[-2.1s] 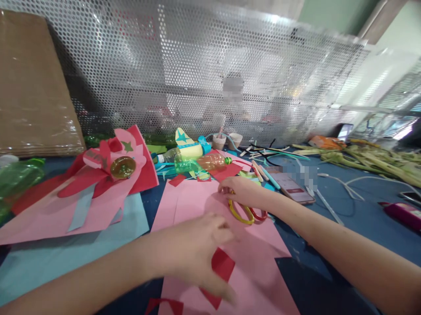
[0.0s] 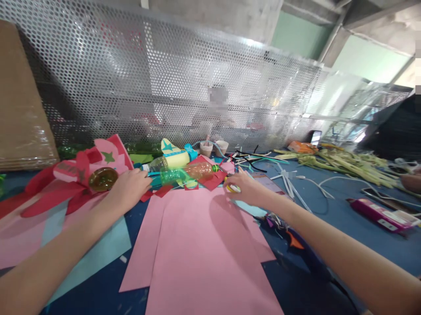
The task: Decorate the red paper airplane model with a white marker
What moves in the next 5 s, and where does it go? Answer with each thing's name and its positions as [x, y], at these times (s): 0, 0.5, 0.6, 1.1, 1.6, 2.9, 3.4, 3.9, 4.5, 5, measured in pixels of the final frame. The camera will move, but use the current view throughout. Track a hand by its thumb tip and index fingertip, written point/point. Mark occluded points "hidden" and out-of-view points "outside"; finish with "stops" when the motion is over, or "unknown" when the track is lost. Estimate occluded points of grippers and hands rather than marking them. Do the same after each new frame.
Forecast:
yellow and red handled scissors: [233, 186] [238, 183] [238, 183] [238, 183] [232, 185] [248, 179] stops
green plastic bottle: [189, 173] [189, 173] [189, 173] [201, 193] [172, 171] [171, 176] stops
pink paper sheet: [207, 255] [207, 255] [207, 255] [207, 255] [207, 255] [210, 255] [208, 255] [217, 188] [214, 201] [210, 202]
left hand: [151, 184]/[148, 192] [164, 184]/[160, 192] [161, 179]/[161, 185] [192, 208]/[191, 182] [163, 184]/[159, 165] [184, 203]/[184, 201] [178, 191]/[179, 199] [171, 176]/[183, 189] [176, 175]/[173, 163] [179, 176]/[175, 162]
right hand: [228, 194]/[225, 190] [226, 206]/[222, 209] [225, 208]/[220, 210] [223, 221]/[219, 225] [235, 184]/[230, 188] [233, 256]/[219, 236] [284, 268]/[253, 256] [273, 208]/[253, 192] [242, 198]/[235, 183] [235, 203]/[227, 201]

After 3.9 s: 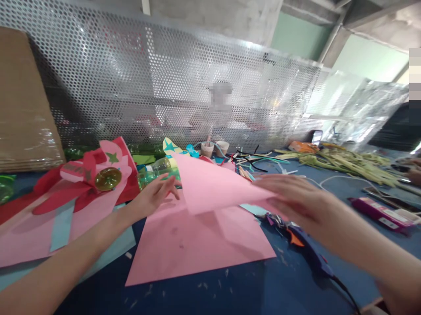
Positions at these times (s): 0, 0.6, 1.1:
pink paper sheet: [217, 186] [215, 199] [211, 200]
left hand: [173, 176]/[185, 188] [179, 175]/[175, 164] [181, 176]/[177, 163]
right hand: [271, 205]/[252, 191] [242, 197]/[236, 183] [235, 202]/[228, 201]

